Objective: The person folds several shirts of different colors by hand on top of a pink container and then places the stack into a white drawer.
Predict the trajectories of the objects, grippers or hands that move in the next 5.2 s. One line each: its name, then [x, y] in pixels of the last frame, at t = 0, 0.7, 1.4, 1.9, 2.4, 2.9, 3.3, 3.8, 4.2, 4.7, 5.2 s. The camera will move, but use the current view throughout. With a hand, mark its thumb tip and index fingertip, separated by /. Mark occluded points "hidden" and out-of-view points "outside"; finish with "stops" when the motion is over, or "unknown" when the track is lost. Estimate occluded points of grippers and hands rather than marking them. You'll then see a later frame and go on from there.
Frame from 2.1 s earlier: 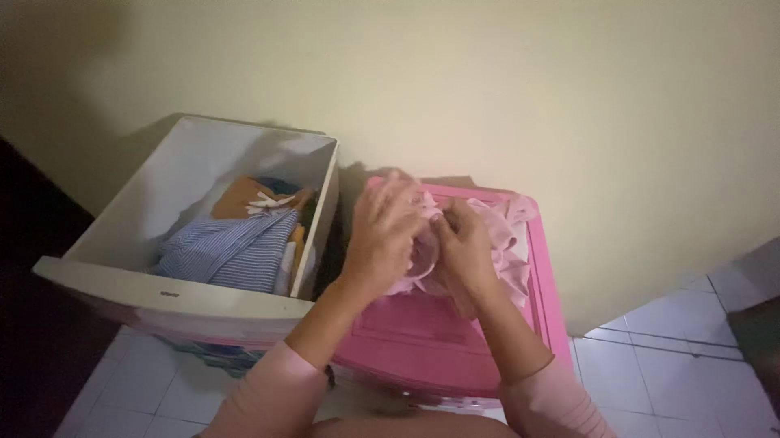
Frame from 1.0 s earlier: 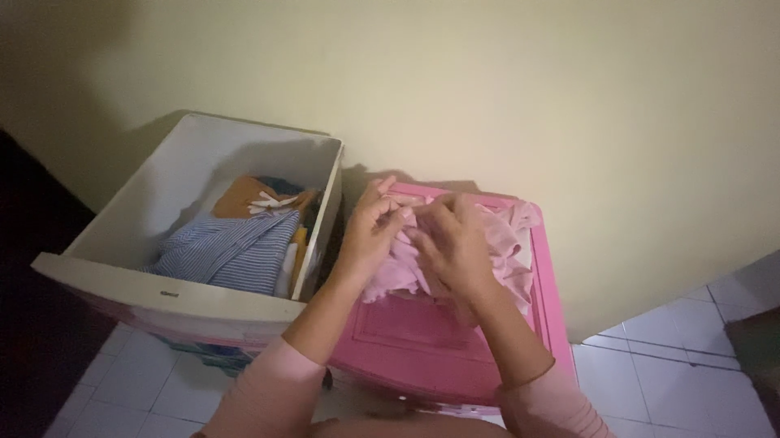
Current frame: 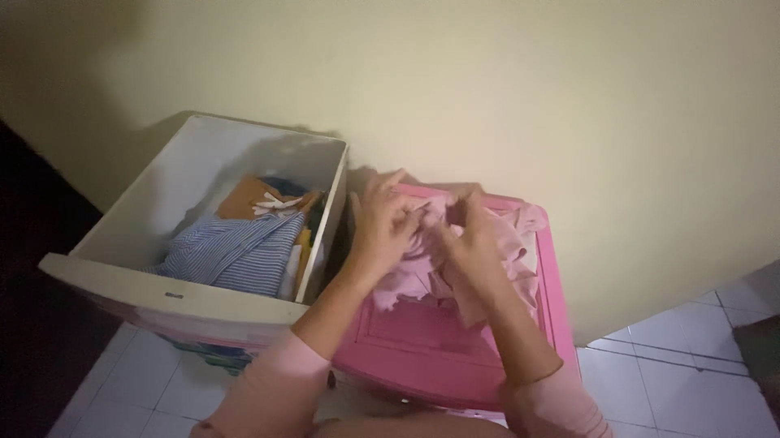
pink long-sleeved ruffled shirt: [429, 255] [433, 257] [432, 254] [427, 256] [436, 252] [432, 260] [437, 254] [436, 255] [451, 246] [449, 261] [444, 269]
left hand: [417, 215]/[412, 217] [423, 237]/[405, 199] [412, 202]/[409, 201] [383, 186]/[398, 190] [406, 205]/[398, 182] [415, 194]/[412, 186] [421, 200]/[427, 179] [413, 205]/[412, 208] [441, 241]/[425, 194] [374, 235]/[364, 226] [358, 239]/[356, 238]
right hand: [435, 218]/[450, 199] [448, 216]/[438, 206] [443, 205]/[461, 202] [446, 218]/[454, 215] [473, 190]/[462, 195] [440, 223]/[443, 183] [461, 209]/[465, 171] [453, 212]/[446, 204] [488, 184]/[482, 184] [562, 200]/[551, 190] [486, 275]/[483, 252]

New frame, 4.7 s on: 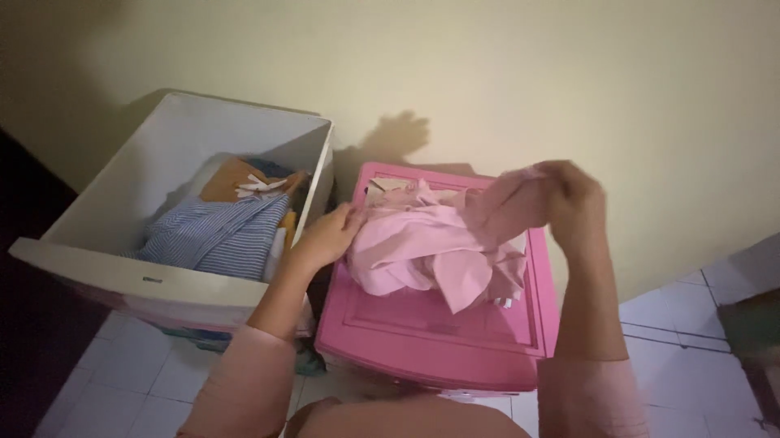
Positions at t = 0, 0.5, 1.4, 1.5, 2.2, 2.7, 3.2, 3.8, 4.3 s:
pink long-sleeved ruffled shirt: [436, 241] [432, 250] [424, 261] [420, 267] [430, 275] [451, 230] [425, 245] [424, 247] [440, 255]
left hand: [360, 215]/[351, 207] [345, 220]/[343, 219] [379, 225]/[361, 221] [387, 244]/[371, 248] [391, 284]/[377, 268] [368, 236]/[374, 221] [361, 259]/[375, 254] [360, 236]/[364, 226] [385, 245]/[382, 217]
right hand: [551, 177]/[541, 168] [474, 255]/[471, 232] [456, 271]/[451, 240] [456, 271]/[451, 258] [494, 207]/[492, 202] [575, 189]/[572, 179] [481, 246]/[474, 218] [458, 239]/[466, 232] [494, 201]/[488, 202]

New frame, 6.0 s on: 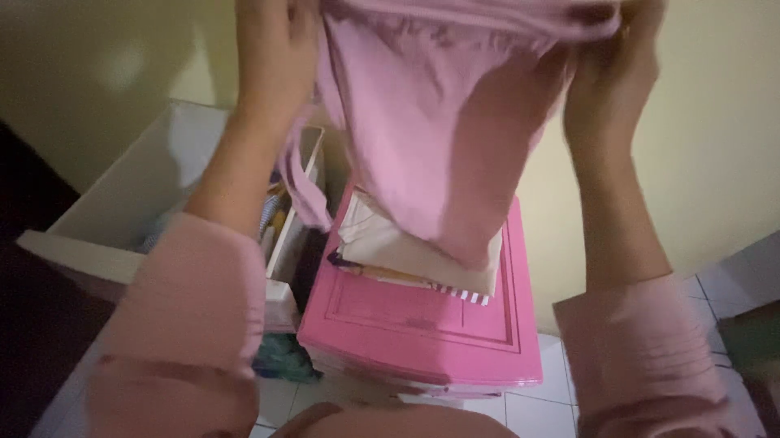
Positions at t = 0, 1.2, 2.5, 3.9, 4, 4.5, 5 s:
pink long-sleeved ruffled shirt: [439, 116] [408, 199] [372, 164] [395, 214] [395, 209] [400, 190] [404, 211]
right hand: [577, 63]/[571, 19] [478, 171]/[494, 137] [417, 174]/[411, 163] [443, 198]/[443, 208] [474, 179]/[476, 192] [540, 160]/[525, 159] [475, 209]/[479, 207]

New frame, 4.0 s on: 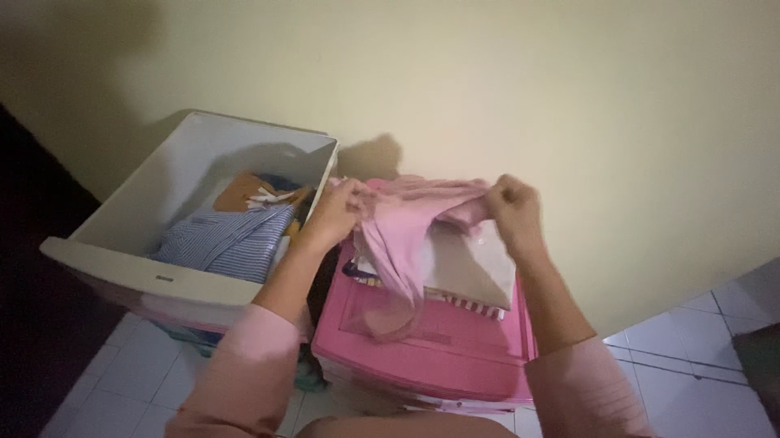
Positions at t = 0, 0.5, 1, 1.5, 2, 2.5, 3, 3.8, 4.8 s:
pink long-sleeved ruffled shirt: [408, 219] [414, 201] [417, 221] [409, 212] [395, 194] [403, 226] [403, 224] [400, 210] [477, 170]
left hand: [363, 216]/[371, 198] [318, 131]/[324, 85] [387, 252]/[383, 246] [375, 209]/[365, 205] [284, 116]/[291, 126] [316, 150]/[309, 153] [285, 154]/[284, 150] [278, 153]/[282, 144] [321, 159]/[339, 150]
right hand: [489, 191]/[491, 204] [558, 175]/[542, 173] [488, 221]/[493, 219] [487, 227]/[491, 233] [536, 226]/[531, 229] [487, 210]/[494, 216] [518, 210]/[502, 199] [527, 192]/[530, 159] [633, 221]/[630, 200]

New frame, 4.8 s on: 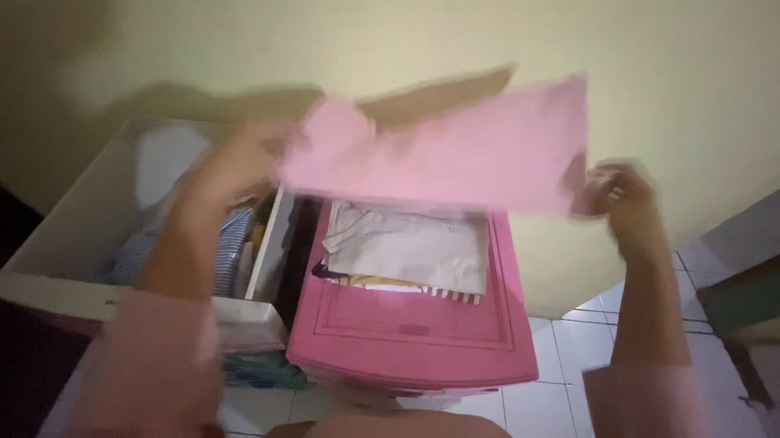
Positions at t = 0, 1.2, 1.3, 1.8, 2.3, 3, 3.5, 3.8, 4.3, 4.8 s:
pink long-sleeved ruffled shirt: [445, 156] [407, 229] [406, 228] [398, 216] [397, 232] [405, 229] [421, 228] stops
left hand: [280, 155]/[299, 143] [396, 239]/[378, 203] [396, 239]/[377, 203] [398, 246]/[380, 209] [386, 257]/[380, 239] [389, 244]/[374, 200] [348, 218]/[352, 205] [374, 220]/[373, 202] [385, 210]/[373, 189] [386, 211]/[376, 197]
right hand: [602, 197]/[598, 176] [410, 182]/[403, 176] [390, 179]/[384, 171] [400, 140]/[392, 127] [424, 203]/[411, 180] [457, 242]/[459, 206] [527, 213]/[525, 179] [515, 230]/[513, 202] [521, 237]/[523, 225] [532, 250]/[542, 258]

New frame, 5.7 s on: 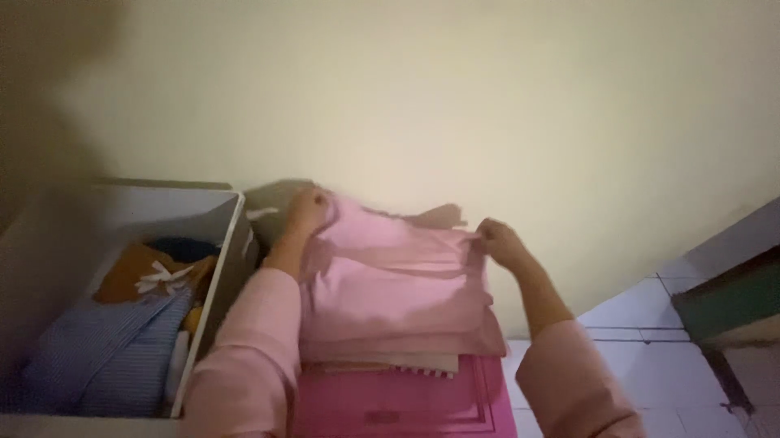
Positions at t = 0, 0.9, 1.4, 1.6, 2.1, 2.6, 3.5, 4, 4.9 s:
pink long-sleeved ruffled shirt: [396, 286] [376, 291] [377, 292] [367, 293] [340, 309] [340, 322] [381, 297] [391, 294] [353, 305]
left hand: [325, 199]/[325, 196] [287, 256]/[296, 245] [351, 319]/[370, 282] [342, 319]/[363, 293] [320, 214]/[328, 193] [344, 202]/[343, 181] [309, 262]/[311, 262] [389, 305]/[388, 262] [309, 244]/[340, 226]
right hand: [478, 238]/[478, 235] [500, 279]/[492, 275] [391, 237]/[400, 221] [409, 222]/[415, 207] [382, 251]/[357, 235] [379, 167]/[390, 151] [519, 252]/[510, 257] [485, 290]/[499, 295] [421, 206]/[447, 208]

